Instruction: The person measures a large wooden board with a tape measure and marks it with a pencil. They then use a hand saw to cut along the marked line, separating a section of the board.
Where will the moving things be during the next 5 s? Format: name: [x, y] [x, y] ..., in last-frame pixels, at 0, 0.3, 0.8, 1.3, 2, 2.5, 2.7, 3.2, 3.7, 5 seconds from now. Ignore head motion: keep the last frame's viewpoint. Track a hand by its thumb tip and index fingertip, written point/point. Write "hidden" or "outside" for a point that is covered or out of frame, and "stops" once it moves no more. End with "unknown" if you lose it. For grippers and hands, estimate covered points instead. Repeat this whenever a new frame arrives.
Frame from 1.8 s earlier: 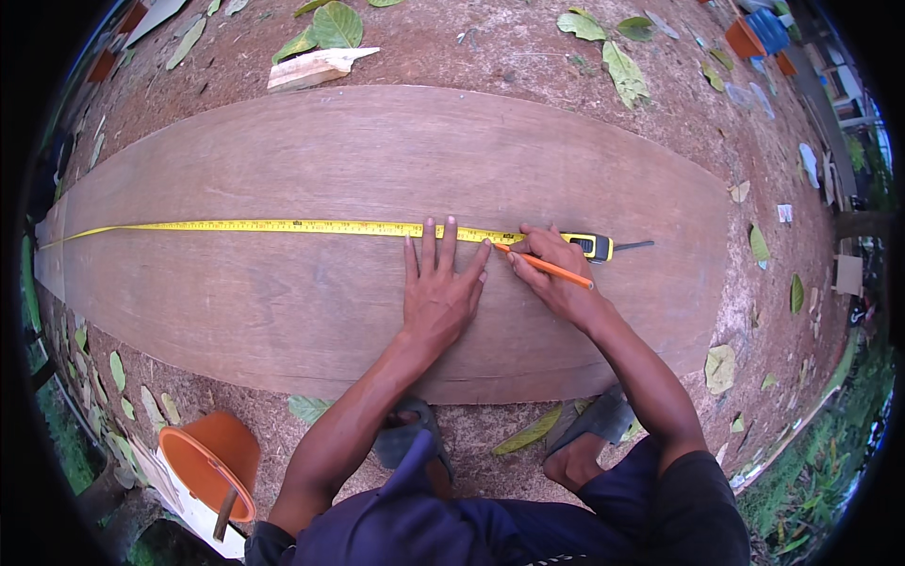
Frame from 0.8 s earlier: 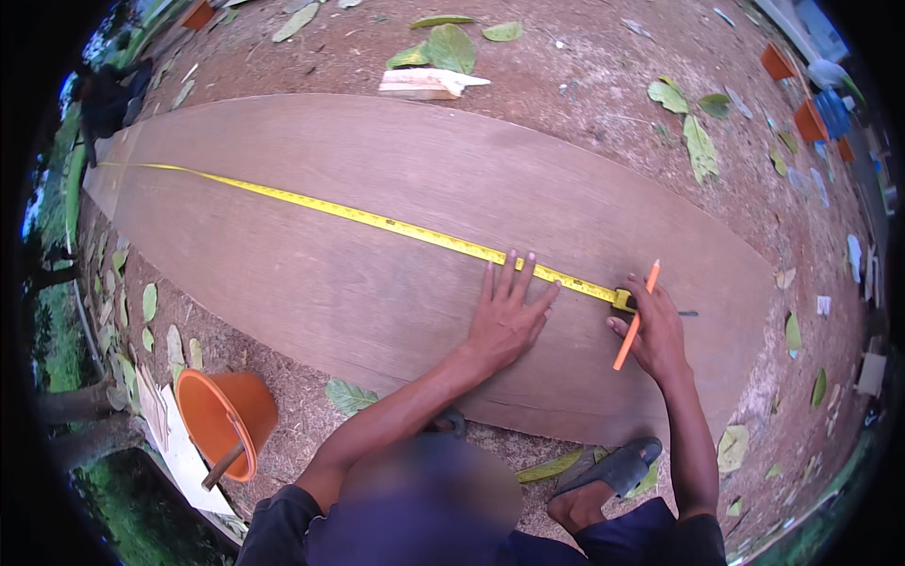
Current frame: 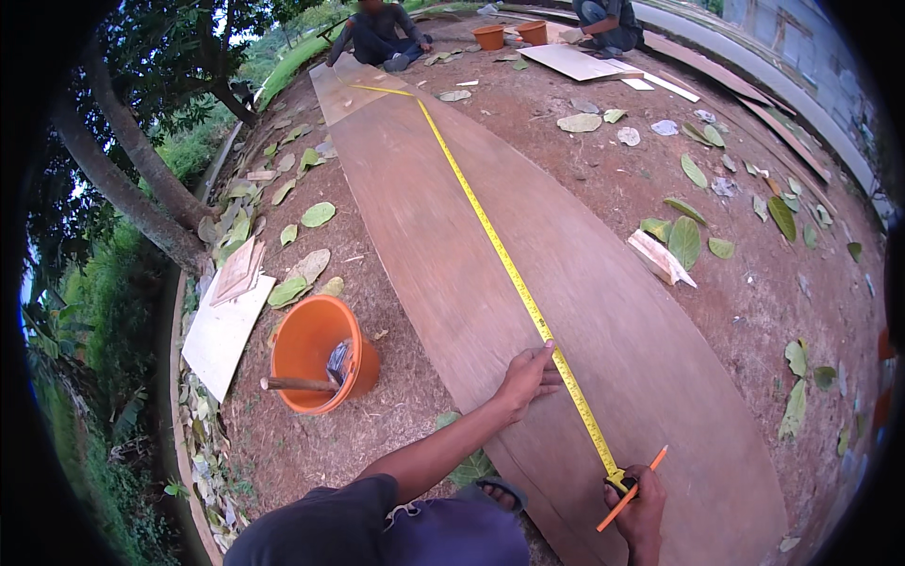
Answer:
yellow and black tape measure: [621, 484] [613, 487] [606, 480] [601, 482] [596, 472] [599, 476] [615, 491] [613, 485] [610, 488] [606, 485]
left hand: [554, 345]/[552, 354] [578, 366]/[578, 371] [570, 403]/[579, 412] [535, 367]/[549, 374] [566, 407]/[573, 418] [571, 413]/[580, 425] [517, 336]/[532, 345] [534, 345]/[548, 355] [508, 323]/[521, 331] [514, 341]/[527, 347]
right hand: [609, 490]/[628, 478] [601, 496]/[620, 480] [610, 476]/[617, 475] [607, 477]/[614, 476] [600, 470]/[609, 468] [607, 472]/[614, 470] [622, 486]/[629, 482] [620, 482]/[627, 479] [619, 485]/[624, 481] [607, 485]/[619, 479]

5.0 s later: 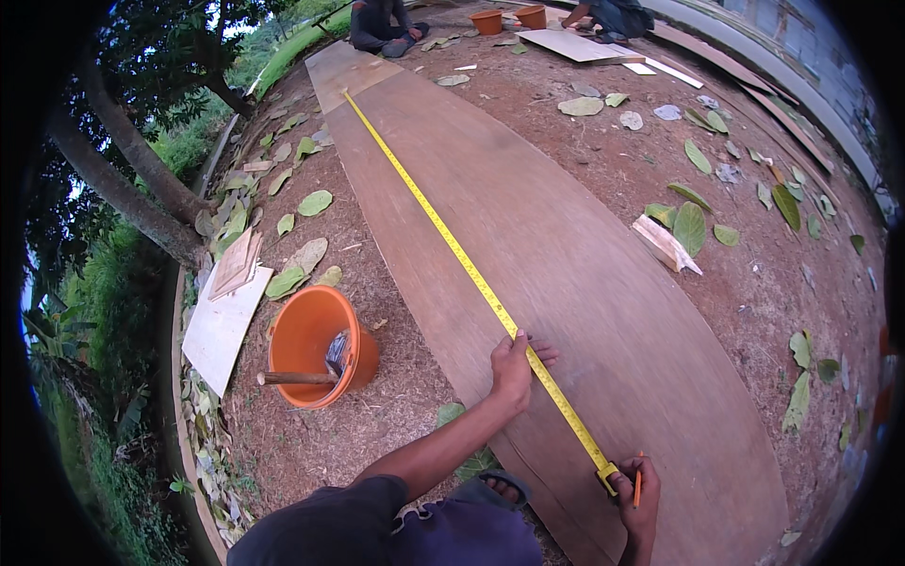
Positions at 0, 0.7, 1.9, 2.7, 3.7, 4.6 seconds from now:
yellow and black tape measure: [612, 478] [611, 480] [613, 481] [593, 459] [559, 442] [318, 339]
orange pencil: [638, 485] [636, 485] [639, 488] [616, 477] [617, 462] [581, 453]
left hand: [520, 330]/[533, 336] [517, 331]/[530, 336] [509, 314]/[523, 322] [582, 430]/[593, 439] [554, 409]/[571, 426] [333, 337]/[314, 327]
right hand: [613, 477]/[625, 472] [612, 477]/[624, 473] [614, 480]/[627, 473] [593, 460]/[610, 455] [596, 444]/[613, 426] [563, 445]/[582, 428]

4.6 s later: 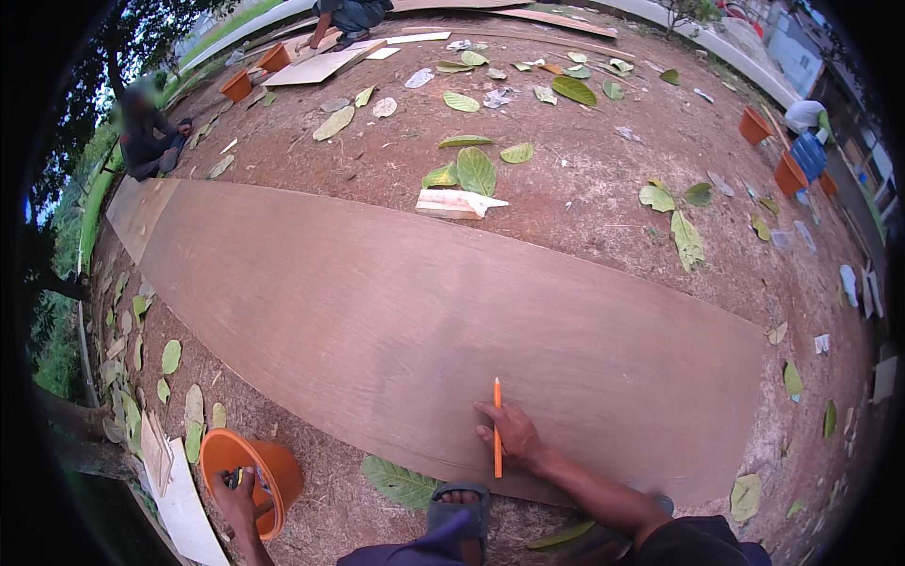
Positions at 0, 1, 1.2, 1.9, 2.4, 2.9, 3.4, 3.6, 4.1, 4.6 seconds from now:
yellow and black tape measure: [233, 480] hidden hidden [258, 483] stops
orange pencil: [498, 427] [481, 428] [478, 430] [496, 426] [495, 426] [485, 427] [468, 421] [471, 426] [501, 417] [514, 367]
left hand: [245, 469]/[228, 470] [256, 442]/[236, 433] [382, 461]/[355, 438] [465, 466]/[442, 446] [464, 468]/[442, 447] [458, 466]/[430, 445] [443, 459]/[418, 439] [443, 461]/[417, 441] [462, 458]/[440, 436] [473, 460]/[450, 442]
right hand: [478, 431]/[481, 407] [461, 430]/[465, 405] [460, 433]/[464, 406] [475, 428]/[478, 404] [475, 430]/[480, 406] [466, 427]/[471, 405] [452, 425]/[457, 402] [455, 428]/[462, 405] [481, 417]/[486, 391] [497, 365]/[500, 339]

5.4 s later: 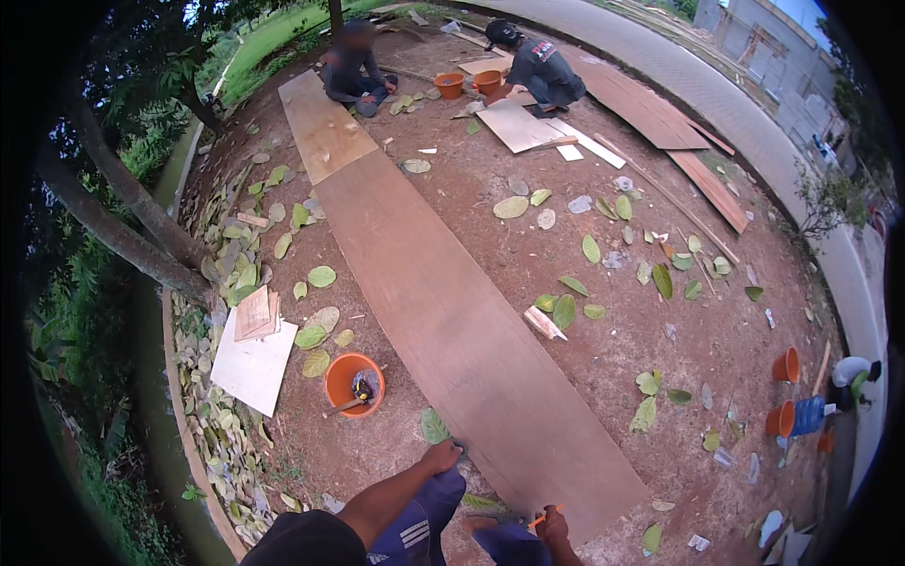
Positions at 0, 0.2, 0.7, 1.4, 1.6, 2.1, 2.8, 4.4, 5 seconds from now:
orange pencil: [539, 519] [567, 564] [543, 500] hidden hidden hidden hidden hidden outside
left hand: [463, 451]/[455, 448] [453, 489]/[444, 482] [426, 413]/[421, 409] [384, 453]/[374, 446] [414, 408]/[408, 412] [386, 459]/[376, 459] [394, 486]/[406, 513] [396, 484]/[389, 479] [362, 518]/[359, 522]
right hand: [534, 517]/[546, 511] [560, 563]/[572, 557] [536, 490]/[549, 485] [514, 559]/[523, 565] [511, 545]/[517, 554] [525, 533]/[528, 534] [554, 529]/[554, 528] outside outside

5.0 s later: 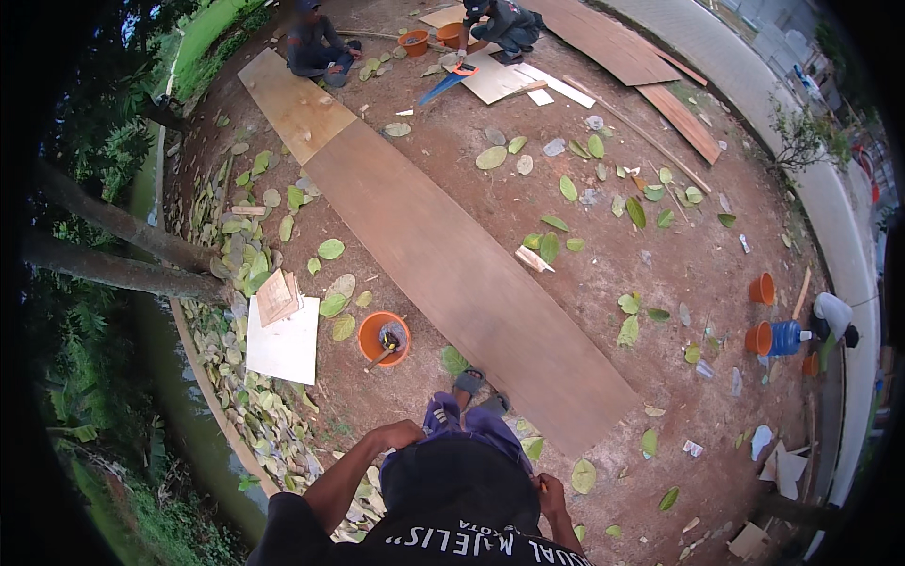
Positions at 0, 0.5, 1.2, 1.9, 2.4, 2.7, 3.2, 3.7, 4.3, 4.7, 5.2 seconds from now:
orange pencil: [537, 484] [528, 497] [473, 274] [471, 255] [467, 254] [470, 254] [477, 244] [572, 334] [556, 373] [491, 409] [506, 438]
hand saw with orange handle: [448, 81] [448, 81] [448, 81] [451, 133] [445, 126] [458, 143] [462, 189] [497, 264] [513, 321] [483, 363] [502, 372]
left hand: [424, 443]/[422, 448] [414, 480]/[399, 488] [421, 262]/[419, 261] [438, 162]/[436, 161] [428, 149]/[426, 152] [457, 156]/[456, 156] [453, 205]/[458, 203] [465, 275]/[469, 277] [483, 298]/[476, 290] [511, 325]/[505, 324] [542, 334]/[548, 325]
right hand: [530, 476]/[535, 486] [518, 496]/[521, 505] [468, 274]/[471, 263] [462, 251]/[474, 244] [458, 252]/[469, 244] [462, 250]/[473, 244] [470, 239]/[478, 232] [569, 322]/[579, 320] [547, 361]/[564, 359] [484, 397]/[480, 402] [503, 430]/[504, 429]

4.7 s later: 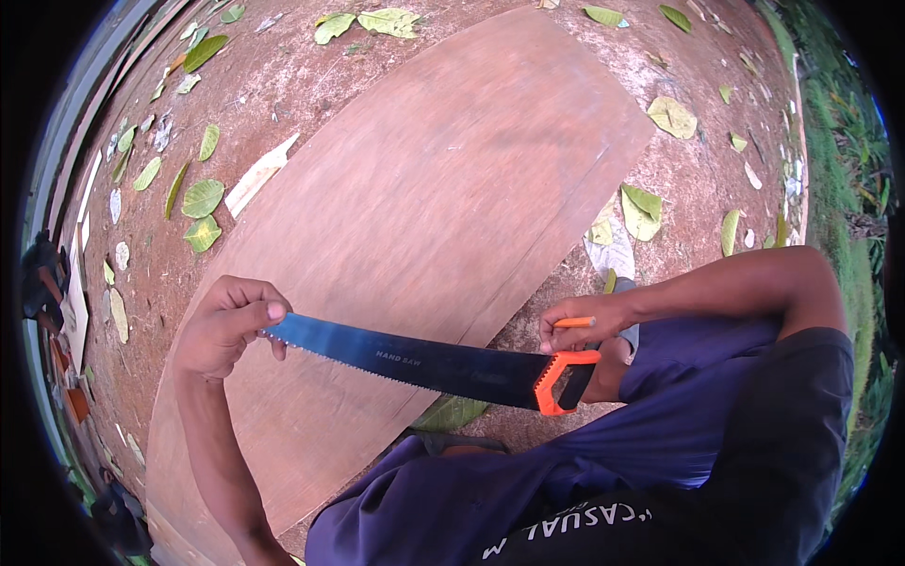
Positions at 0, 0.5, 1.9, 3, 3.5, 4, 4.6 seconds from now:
orange pencil: [574, 323] [638, 270] [547, 340] [538, 332] stops
hand saw with orange handle: [438, 368] [463, 295] [468, 301] [460, 294] [452, 293] [457, 288] [457, 288]
left hand: [280, 305]/[288, 323] [350, 192]/[332, 179] [450, 283]/[399, 227] [439, 268]/[391, 215] unknown
right hand: [543, 346]/[553, 351] [620, 279]/[612, 276] [533, 346]/[530, 329] [522, 336]/[519, 319] stops

